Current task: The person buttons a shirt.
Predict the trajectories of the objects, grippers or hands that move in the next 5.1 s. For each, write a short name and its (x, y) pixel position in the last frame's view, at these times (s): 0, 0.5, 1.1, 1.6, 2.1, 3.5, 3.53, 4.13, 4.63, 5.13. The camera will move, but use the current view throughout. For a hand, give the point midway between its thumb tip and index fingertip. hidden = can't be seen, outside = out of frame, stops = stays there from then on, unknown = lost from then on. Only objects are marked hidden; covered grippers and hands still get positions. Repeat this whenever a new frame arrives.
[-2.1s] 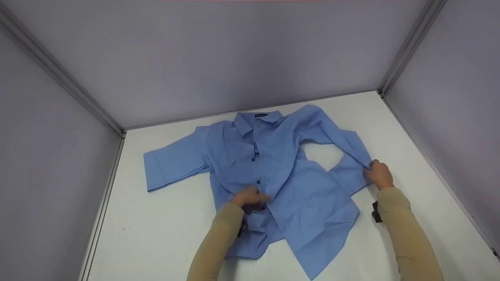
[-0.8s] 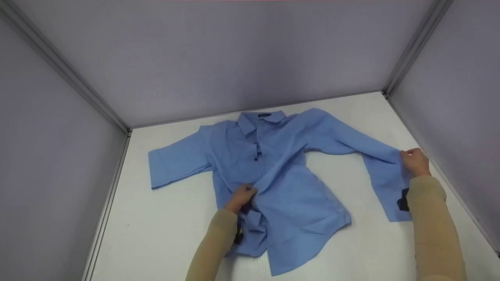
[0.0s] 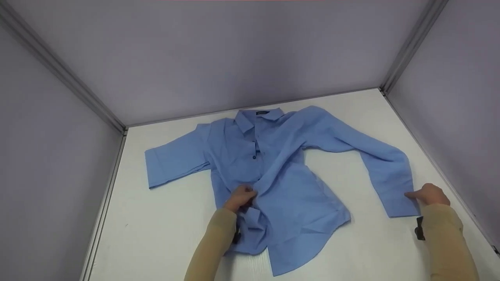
left hand: (253, 195) (252, 195) (252, 195) (251, 195) (252, 195) (251, 196) (251, 196) (252, 196) (234, 185) (216, 195)
right hand: (413, 199) (412, 200) (460, 166) (473, 155) (415, 137) (347, 143) (348, 145) (360, 159) (345, 159) (304, 152)

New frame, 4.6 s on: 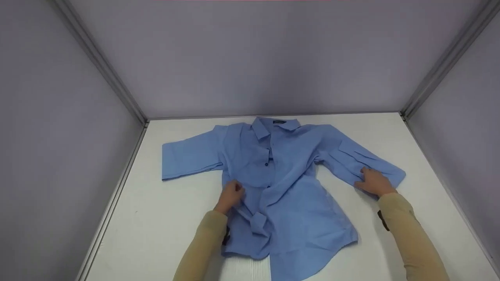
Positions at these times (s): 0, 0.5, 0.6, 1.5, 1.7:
left hand: (243, 189) (225, 195) stops
right hand: (357, 178) (317, 166) (312, 168) (314, 177) (314, 177)

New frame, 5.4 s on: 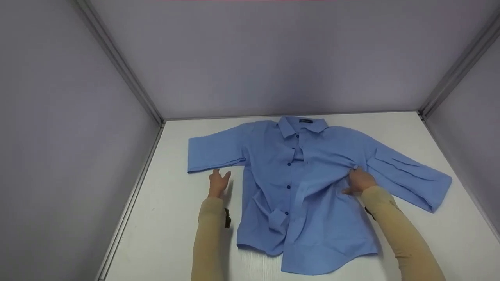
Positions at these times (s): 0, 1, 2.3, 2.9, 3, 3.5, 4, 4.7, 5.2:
left hand: (223, 170) (222, 161) (203, 157) (193, 158) (192, 157) (188, 157) (188, 157) (185, 160) (186, 161)

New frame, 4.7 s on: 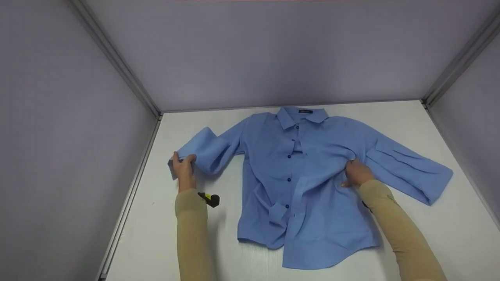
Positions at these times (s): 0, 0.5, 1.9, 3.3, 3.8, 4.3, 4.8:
left hand: (182, 154) (184, 156) (175, 151) (208, 146) (219, 143) (218, 163) (216, 171)

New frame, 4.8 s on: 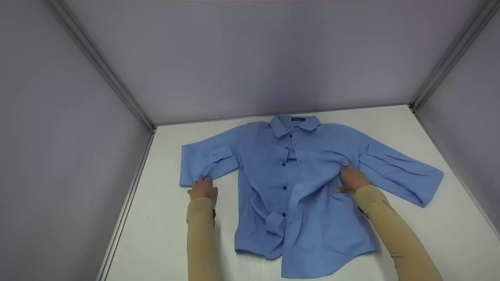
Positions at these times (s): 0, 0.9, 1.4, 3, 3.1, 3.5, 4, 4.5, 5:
left hand: (211, 182) (204, 182) (189, 176) (212, 161) (212, 166) (207, 175) (220, 177) (248, 183) (245, 187)
right hand: (339, 181) (364, 174) (364, 175) (364, 177) (364, 176) (366, 175) (368, 170) (327, 178) unknown

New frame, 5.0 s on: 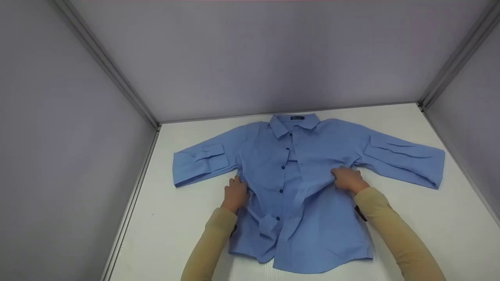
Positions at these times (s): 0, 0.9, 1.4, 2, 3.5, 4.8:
left hand: (244, 189) (283, 225) (289, 217) (292, 226) (306, 231) (260, 204)

